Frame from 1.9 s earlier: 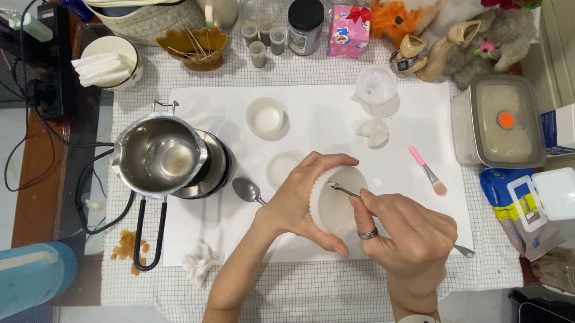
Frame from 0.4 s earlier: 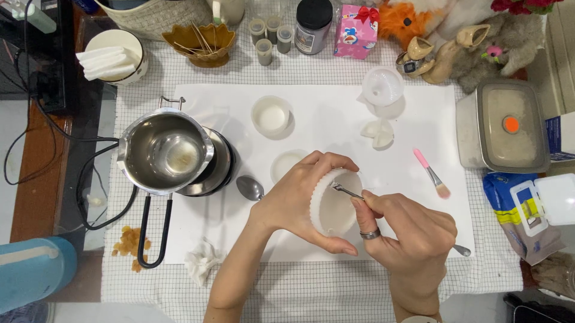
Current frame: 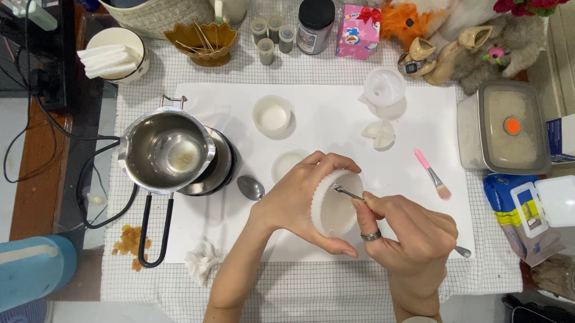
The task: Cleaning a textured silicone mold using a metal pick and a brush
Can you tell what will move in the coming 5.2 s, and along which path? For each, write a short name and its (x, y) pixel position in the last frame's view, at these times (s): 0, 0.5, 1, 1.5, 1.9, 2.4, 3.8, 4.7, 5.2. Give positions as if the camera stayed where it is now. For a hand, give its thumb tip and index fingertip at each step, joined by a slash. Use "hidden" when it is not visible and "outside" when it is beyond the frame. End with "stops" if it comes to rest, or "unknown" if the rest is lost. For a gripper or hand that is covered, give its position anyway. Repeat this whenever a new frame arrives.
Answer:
left hand: (349, 259)/(355, 174) (349, 261)/(356, 176) (349, 262)/(357, 177) (349, 260)/(356, 176) (349, 262)/(357, 177) (346, 263)/(357, 180) (317, 215)/(359, 180) (311, 211)/(358, 165) (315, 213)/(367, 169)
right hand: (365, 193)/(369, 202) (364, 195)/(369, 207) (364, 198)/(369, 208) (363, 197)/(367, 208) (362, 201)/(367, 206) (359, 203)/(366, 213) (358, 204)/(366, 210) (369, 186)/(376, 196) (365, 196)/(371, 202)

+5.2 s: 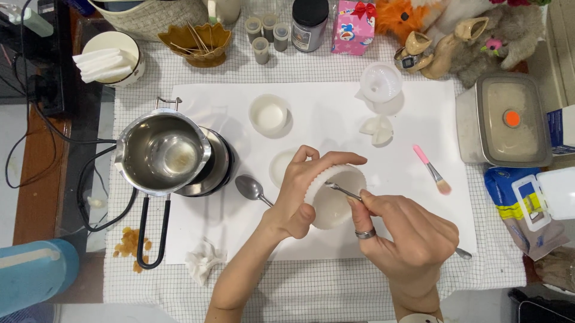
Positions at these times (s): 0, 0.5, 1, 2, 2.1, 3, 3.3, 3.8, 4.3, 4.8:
long metal pick with spoon end: (356, 196) (351, 203) (345, 208) (351, 200) (350, 201) (352, 196) (346, 197) (343, 202) (335, 210) (342, 197)
left hand: (306, 210)/(361, 165) (307, 201)/(357, 171) (301, 200)/(358, 179) (306, 193)/(360, 171) (307, 195)/(361, 174) (312, 204)/(353, 173) (301, 200)/(353, 166) (302, 199)/(354, 171) (298, 199)/(352, 172) (311, 191)/(335, 166)
right hand: (359, 192)/(365, 198) (352, 198)/(360, 204) (349, 205)/(356, 210) (352, 195)/(362, 203) (352, 199)/(361, 205) (355, 192)/(361, 199) (346, 197)/(358, 202) (344, 197)/(354, 206) (334, 207)/(348, 212) (345, 194)/(353, 198)

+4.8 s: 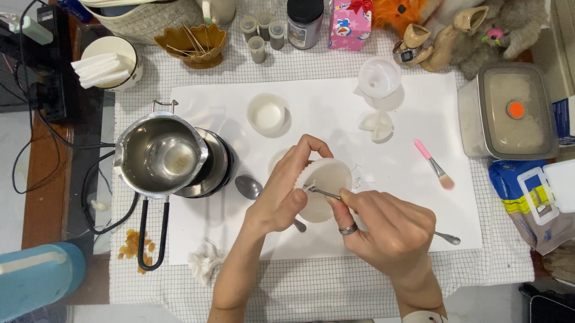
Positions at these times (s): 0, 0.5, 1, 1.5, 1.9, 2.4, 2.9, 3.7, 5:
long metal pick with spoon end: (335, 196) (338, 194) (331, 203) (328, 205) (350, 183) (340, 187) (336, 192) (330, 201) (328, 202)
left hand: (299, 191)/(328, 165) (293, 178)/(345, 164) (292, 180)/(344, 165) (291, 180)/(345, 166) (302, 184)/(344, 158) (298, 176)/(342, 157) (298, 176)/(344, 159) stops
right hand: (337, 192)/(346, 196) (335, 192)/(348, 196) (331, 202)/(343, 208) (329, 206)/(342, 208) (352, 176)/(361, 185) (337, 185)/(350, 190) (335, 191)/(346, 195) (331, 198)/(343, 206) (327, 203)/(340, 202)

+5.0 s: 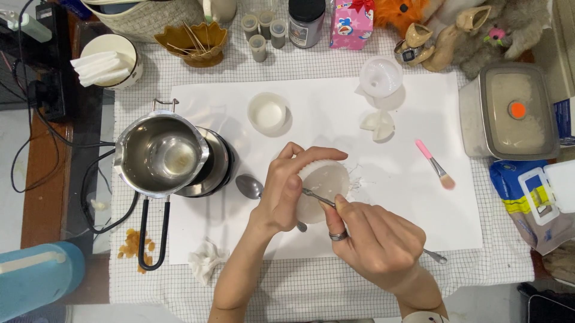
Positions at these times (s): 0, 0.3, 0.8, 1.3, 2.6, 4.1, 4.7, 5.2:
long metal pick with spoon end: (330, 203) (323, 206) (340, 189) (321, 205) (348, 183) (340, 188) (338, 189) (335, 188)
left hand: (296, 176)/(344, 161) (291, 171)/(337, 164) (295, 187)/(345, 160) (286, 169)/(319, 162) (291, 182)/(341, 163) (292, 177)/(340, 162) stops
right hand: (330, 204)/(342, 202) (325, 205)/(336, 209) (336, 186)/(352, 191) (327, 207)/(334, 205) (347, 177)/(358, 185) (337, 189)/(351, 190) (333, 187)/(347, 194) (330, 187)/(346, 192)

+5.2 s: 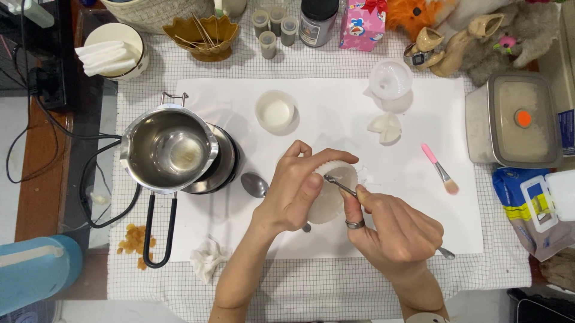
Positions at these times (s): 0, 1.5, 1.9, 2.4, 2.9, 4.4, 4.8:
white ribbed silicone mold: (331, 192) (350, 192) (355, 183) stops
long metal pick with spoon end: (351, 191) (374, 181) (362, 167) (358, 172) (360, 173) (361, 180) (359, 183)
left hand: (317, 175)/(355, 164) (327, 184)/(357, 163) (334, 201)/(372, 150) (331, 194)/(365, 147) (336, 183)/(365, 146) stops
right hand: (347, 190)/(361, 196) (401, 177)/(387, 187) (369, 163)/(380, 181) (360, 169)/(370, 181) (354, 172)/(372, 182) (355, 175)/(370, 186) (353, 178)/(368, 189)

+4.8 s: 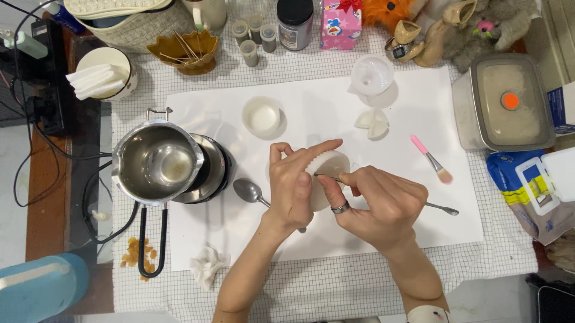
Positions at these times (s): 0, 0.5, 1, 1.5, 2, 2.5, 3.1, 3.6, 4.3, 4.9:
long metal pick with spoon end: (333, 179) (332, 181) (320, 189) (338, 174) (334, 175) (320, 187) (352, 170) (341, 176) (344, 178) (344, 181)
left hand: (303, 178)/(339, 145) (300, 178)/(338, 145) (290, 170)/(318, 144) (302, 178)/(346, 155) (305, 177)/(339, 150) (294, 179)/(333, 149) (305, 194)/(351, 151) (300, 182)/(342, 148) (301, 182)/(346, 152) (303, 183)/(347, 152)
right hand: (327, 175)/(343, 184) (325, 177)/(341, 185) (315, 187)/(331, 192) (333, 171)/(346, 180) (329, 173)/(344, 182) (317, 186)/(331, 192) (342, 164)/(361, 176) (334, 173)/(352, 185) (336, 173)/(354, 183) (332, 176)/(353, 184)

